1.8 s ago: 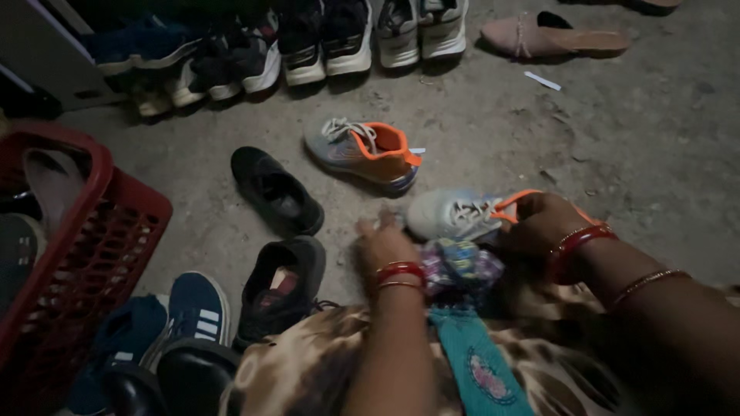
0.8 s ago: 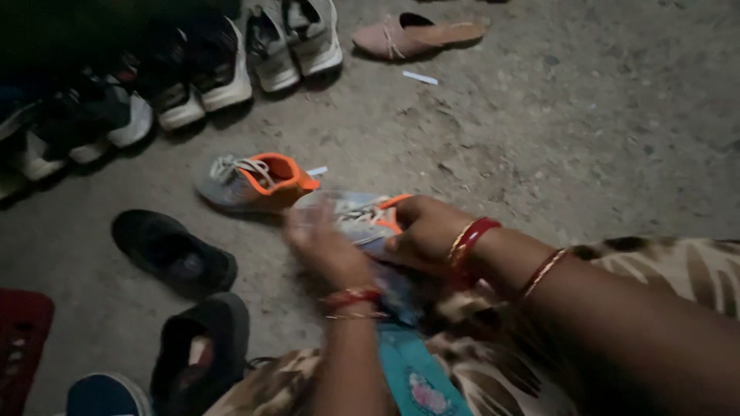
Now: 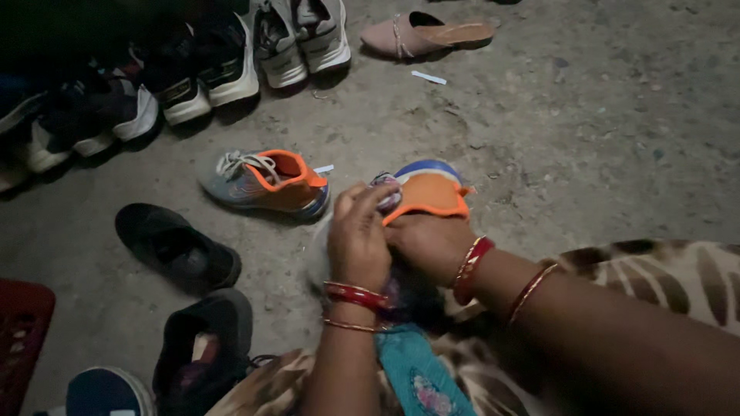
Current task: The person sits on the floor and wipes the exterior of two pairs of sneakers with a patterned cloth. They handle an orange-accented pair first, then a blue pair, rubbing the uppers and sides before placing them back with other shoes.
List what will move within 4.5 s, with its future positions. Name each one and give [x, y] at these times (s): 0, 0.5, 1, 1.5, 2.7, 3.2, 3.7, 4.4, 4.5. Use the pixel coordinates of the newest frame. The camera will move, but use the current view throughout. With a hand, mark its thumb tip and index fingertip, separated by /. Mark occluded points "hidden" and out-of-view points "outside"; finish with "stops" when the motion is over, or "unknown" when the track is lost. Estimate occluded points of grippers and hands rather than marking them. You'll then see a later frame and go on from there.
grey and orange sneaker: [405, 206] [401, 213] [391, 211] [374, 224] [380, 201] [385, 183] [413, 191] [393, 202] [384, 206]
multicoloured patterned cloth: [386, 194] [309, 311] [355, 252] [358, 291] [409, 310] [329, 296] [348, 262] [311, 289] [309, 291]
left hand: [361, 213]/[373, 192] [366, 223]/[377, 203] [361, 233]/[362, 203] [313, 219]/[292, 205] [357, 224]/[324, 203] [371, 233]/[363, 197] [323, 243]/[279, 241] [384, 168]/[375, 151] [340, 177]/[339, 169]
right hand: [398, 252]/[384, 244] [406, 262]/[390, 255] [396, 228]/[394, 227] [392, 240]/[388, 234] [401, 215]/[384, 204] [391, 207]/[388, 196] [453, 223]/[467, 213] [421, 215]/[417, 151] [427, 215]/[417, 153]

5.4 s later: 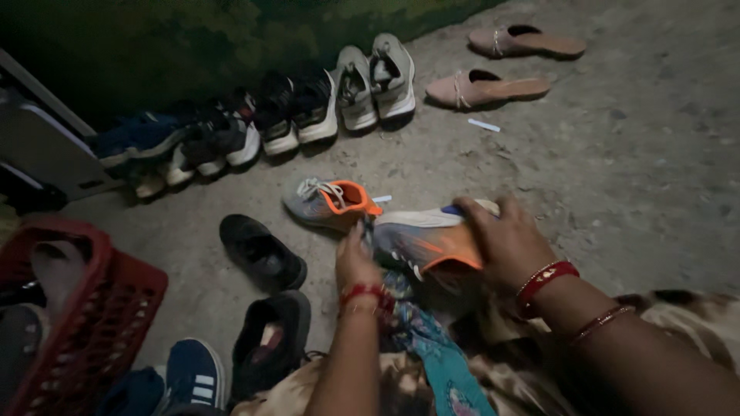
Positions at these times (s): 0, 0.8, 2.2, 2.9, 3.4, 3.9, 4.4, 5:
grey and orange sneaker: [434, 240] [440, 275] [440, 275] [444, 284] stops
multicoloured patterned cloth: [399, 303] [327, 306] stops
left hand: [362, 237]/[363, 224] [407, 270]/[412, 266] [414, 291]/[408, 279] [425, 254]/[432, 255] [414, 256]/[418, 252] [417, 271]/[421, 261] [419, 260]/[411, 258] [421, 268]/[415, 270]
right hand: [466, 266]/[462, 204] [476, 284]/[503, 296] [461, 261]/[462, 238] [447, 221]/[438, 192] [436, 254]/[441, 249] [437, 259]/[424, 248] [427, 250]/[420, 235] [443, 246]/[433, 230]

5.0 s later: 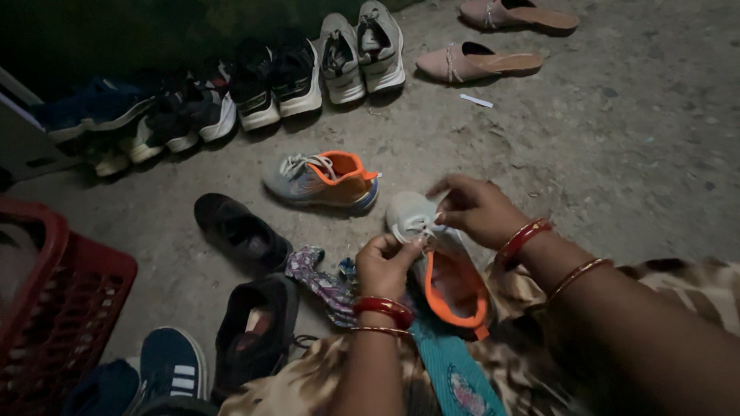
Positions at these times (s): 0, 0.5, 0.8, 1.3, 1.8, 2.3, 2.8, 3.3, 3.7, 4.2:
left hand: [419, 245]/[413, 247] [384, 263]/[367, 241] [409, 272]/[402, 262] [411, 225]/[419, 233] [428, 240]/[434, 231] [424, 240]/[432, 240] [416, 239]/[420, 234] [416, 247]/[422, 242] [426, 255]/[427, 248] [429, 240]/[427, 233]
right hand: [443, 220]/[433, 204] [482, 231]/[468, 231] [465, 236]/[465, 231] [447, 232]/[442, 234] [446, 231]/[434, 228] [426, 238]/[426, 209] [433, 243]/[429, 228] [437, 242]/[427, 241] [439, 239]/[423, 241] [435, 240]/[435, 236]

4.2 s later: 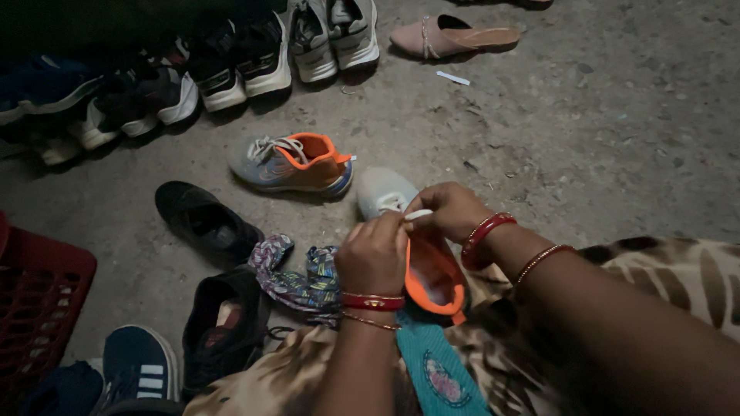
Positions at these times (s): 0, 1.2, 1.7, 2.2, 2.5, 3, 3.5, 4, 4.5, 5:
grey and orange sneaker: [416, 243] [409, 234] [410, 234] [409, 229] [408, 228] [418, 173] [388, 148] [395, 148] [268, 58] [181, 93]
grey and orange sneaker: [291, 164] [291, 164] [291, 164] [291, 164] [291, 164] [291, 164] [291, 167] [345, 165] [196, 95] [99, 109]
left hand: [403, 226]/[399, 219] [406, 248]/[392, 248] [378, 242]/[369, 236] [420, 268]/[406, 266] [406, 269]/[377, 247] [398, 236]/[379, 203] [349, 184]/[316, 147] [357, 193]/[343, 180] [209, 123]/[156, 101] [88, 155]/[38, 143]
right hand: [410, 225]/[411, 220] [414, 193]/[424, 190] [424, 191]/[431, 204] [417, 222]/[425, 222] [422, 277]/[444, 229] [416, 229]/[421, 190] [415, 190]/[407, 163] [419, 179]/[410, 168] [222, 123]/[253, 96] [152, 124]/[145, 111]

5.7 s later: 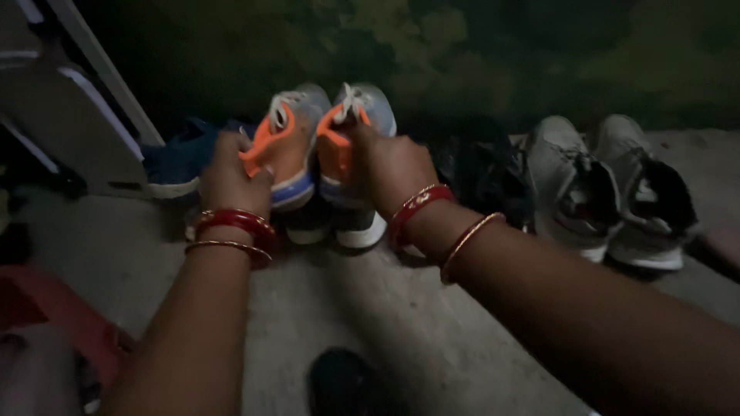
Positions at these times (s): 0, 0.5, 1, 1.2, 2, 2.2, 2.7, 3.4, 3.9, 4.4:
grey and orange sneaker: [353, 139] [365, 140] [361, 143] [361, 143] [337, 163] [382, 159] stops
grey and orange sneaker: [284, 144] [307, 146] [305, 144] [304, 145] [270, 171] [318, 174] stops
left hand: [270, 173]/[251, 150] [303, 176]/[274, 133] [314, 202]/[283, 139] [321, 212]/[301, 152] [317, 274]/[278, 212] [306, 377]/[266, 303] outside outside outside outside
right hand: [361, 162]/[351, 130] [347, 184]/[353, 137] [364, 195]/[337, 135] [339, 204]/[324, 155] [328, 281]/[309, 204] [347, 406]/[286, 294] outside outside outside outside

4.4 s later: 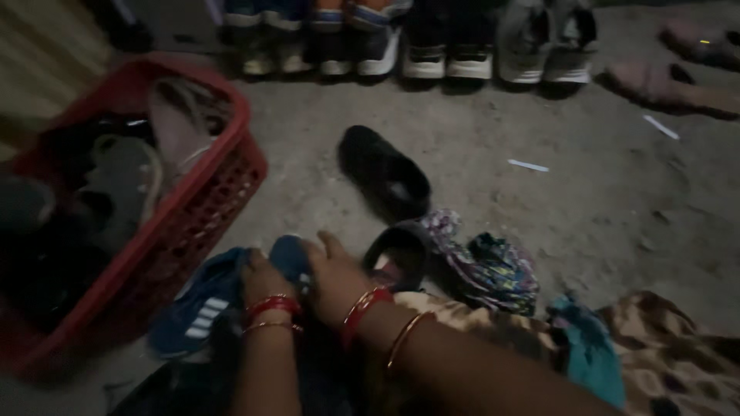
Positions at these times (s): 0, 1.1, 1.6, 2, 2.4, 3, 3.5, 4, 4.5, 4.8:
blue sneaker with white stripes: [296, 268] [373, 202] [362, 199] [361, 204] [602, 192] [663, 228] [694, 229] [688, 211] [710, 229] [735, 246]
blue sneaker with white stripes: [206, 306] [206, 306] [192, 320] [236, 289] [468, 196] [597, 209] [584, 200] [568, 211] stops
left hand: [290, 278]/[251, 244] [341, 210]/[318, 189] [259, 278]/[240, 265] [280, 262]/[261, 247] [459, 225]/[479, 216] [538, 259]/[562, 239] [575, 200]/[567, 178] [634, 222]/[624, 222] [624, 245]/[611, 246] [639, 272]/[632, 242]
right hand: [314, 291]/[307, 238] [368, 262]/[363, 197] [354, 260]/[334, 245] [366, 255]/[361, 230] [546, 215]/[530, 194] [610, 273]/[596, 258] [633, 244]/[625, 228] [586, 245]/[591, 236] [620, 239]/[619, 237] [661, 218]/[652, 225]

